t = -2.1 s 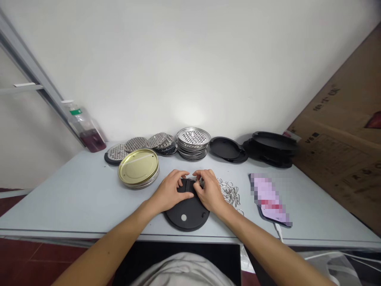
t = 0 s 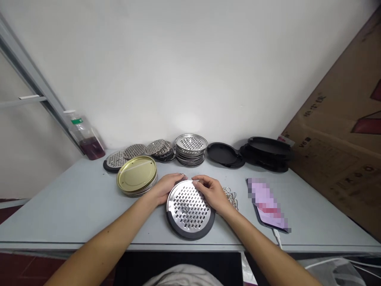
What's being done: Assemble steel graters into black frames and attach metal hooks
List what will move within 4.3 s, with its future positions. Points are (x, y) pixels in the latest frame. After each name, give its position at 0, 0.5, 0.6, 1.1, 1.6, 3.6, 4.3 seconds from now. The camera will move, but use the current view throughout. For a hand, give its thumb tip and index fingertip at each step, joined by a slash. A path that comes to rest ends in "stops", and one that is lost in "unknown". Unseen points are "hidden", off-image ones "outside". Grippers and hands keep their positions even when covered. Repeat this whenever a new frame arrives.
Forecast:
round steel grater in black frame: (190, 209) (190, 201) (191, 199) (190, 198) (188, 196) (85, 202) (97, 195)
left hand: (188, 176)/(187, 180) (188, 193)/(183, 172) (189, 216)/(182, 175) (186, 227)/(174, 177) (188, 225)/(174, 177) (76, 193)/(72, 193) (122, 167)/(122, 166)
right hand: (194, 181)/(192, 179) (197, 178)/(195, 176) (199, 177)/(196, 175) (200, 176)/(197, 175) (203, 175)/(198, 170) (197, 181)/(195, 192) (196, 180)/(192, 183)

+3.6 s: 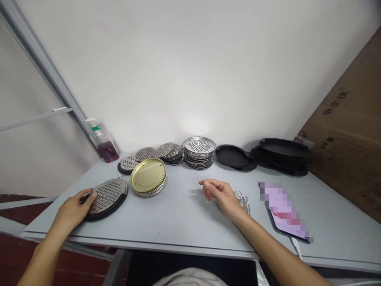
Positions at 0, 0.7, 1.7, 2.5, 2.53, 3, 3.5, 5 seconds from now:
gold metal plate: (148, 175) (149, 174) (201, 204) (197, 203) stops
flat perforated steel disc: (146, 154) (146, 154) (146, 154) (148, 152) (148, 152) (143, 152) (172, 164) (198, 205)
left hand: (96, 192)/(92, 192) (135, 169)/(134, 168) (184, 186)/(186, 190) (152, 157)/(146, 150) (152, 158)/(146, 150) (148, 158)/(141, 153) (164, 157)/(173, 159) (187, 205)/(195, 179)
right hand: (206, 183)/(204, 195) (204, 183)/(201, 185) (212, 180)/(209, 182) (209, 230)/(211, 192) (209, 230)/(211, 193) (208, 230)/(209, 196) (208, 230)/(209, 197) (210, 225)/(209, 195)

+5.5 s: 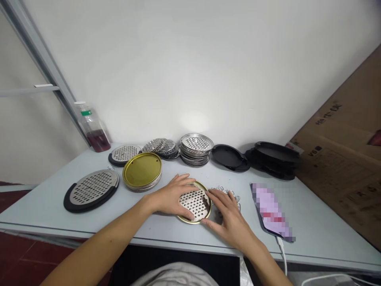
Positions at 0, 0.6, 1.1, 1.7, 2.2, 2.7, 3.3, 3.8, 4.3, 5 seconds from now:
left hand: (192, 221)/(202, 189) (196, 217)/(201, 193) (197, 213)/(202, 193) (195, 221)/(201, 196) (196, 220)/(199, 194) (198, 217)/(197, 192) (196, 216)/(199, 192) stops

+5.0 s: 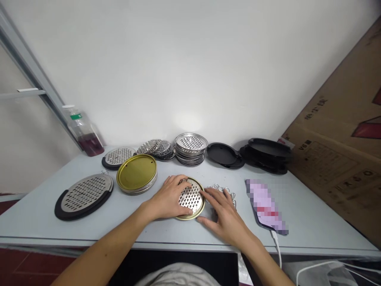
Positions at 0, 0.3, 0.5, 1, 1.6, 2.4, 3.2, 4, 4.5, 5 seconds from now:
left hand: (191, 214)/(195, 188) (193, 215)/(195, 188) (192, 215)/(194, 188) (190, 215)/(193, 189) (190, 215)/(193, 191) (172, 184)/(181, 180) (173, 186)/(181, 185) (175, 179)/(181, 179) (178, 181)/(183, 177) (180, 182)/(186, 181)
right hand: (201, 217)/(200, 192) (204, 211)/(202, 191) (204, 206)/(205, 184) (202, 187)/(197, 178) (205, 189)/(197, 180) (201, 189)/(195, 183) (193, 197)/(194, 187) (199, 194)/(197, 184) (195, 198)/(192, 180) (186, 212)/(185, 181)

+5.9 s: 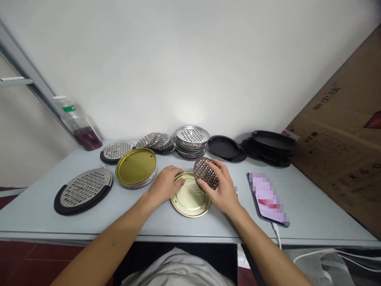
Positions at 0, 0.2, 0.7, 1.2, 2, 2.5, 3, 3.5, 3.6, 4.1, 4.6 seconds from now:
flat perforated steel disc: (205, 173) (216, 169) (215, 170) (195, 181) (191, 194) (191, 202) (188, 195) stops
left hand: (183, 178)/(185, 174) (181, 177)/(184, 176) (181, 176)/(183, 179) (178, 172)/(182, 172) (183, 176)/(183, 172) (193, 193)/(196, 187) (176, 182)/(185, 177) (171, 178)/(179, 178) stops
right hand: (201, 180)/(206, 162) (211, 172)/(216, 157) (209, 172)/(214, 159) (190, 191)/(192, 171) (197, 184)/(191, 174) (210, 179)/(200, 172) (211, 179)/(205, 174) (205, 186)/(199, 184) stops

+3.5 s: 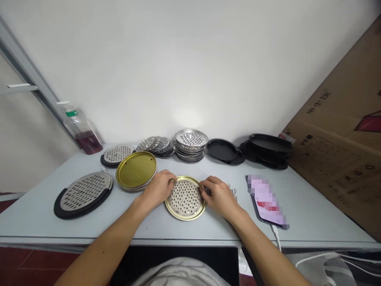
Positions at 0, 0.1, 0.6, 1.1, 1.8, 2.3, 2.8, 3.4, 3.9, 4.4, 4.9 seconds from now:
rimmed steel grater lid: (191, 138) (191, 138) (191, 138) (191, 138) (191, 138) (191, 138) (191, 138) (191, 138) (191, 138) (192, 137) (203, 168)
left hand: (171, 181)/(178, 181) (171, 181)/(179, 181) (170, 181)/(178, 181) (172, 181)/(179, 182) (170, 182)/(179, 183) (172, 183)/(180, 185) (172, 181)/(181, 182) (173, 181)/(181, 183) (190, 148)/(185, 138) (188, 143)/(186, 141) (180, 172)/(175, 170)
right hand: (204, 188)/(198, 187) (204, 188)/(198, 187) (203, 190)/(196, 189) (204, 188)/(196, 187) (205, 191)/(197, 191) (204, 189)/(195, 187) (205, 189)/(196, 185) (205, 189)/(196, 186) (204, 187)/(197, 183) (204, 186)/(197, 183) (223, 174)/(232, 157)

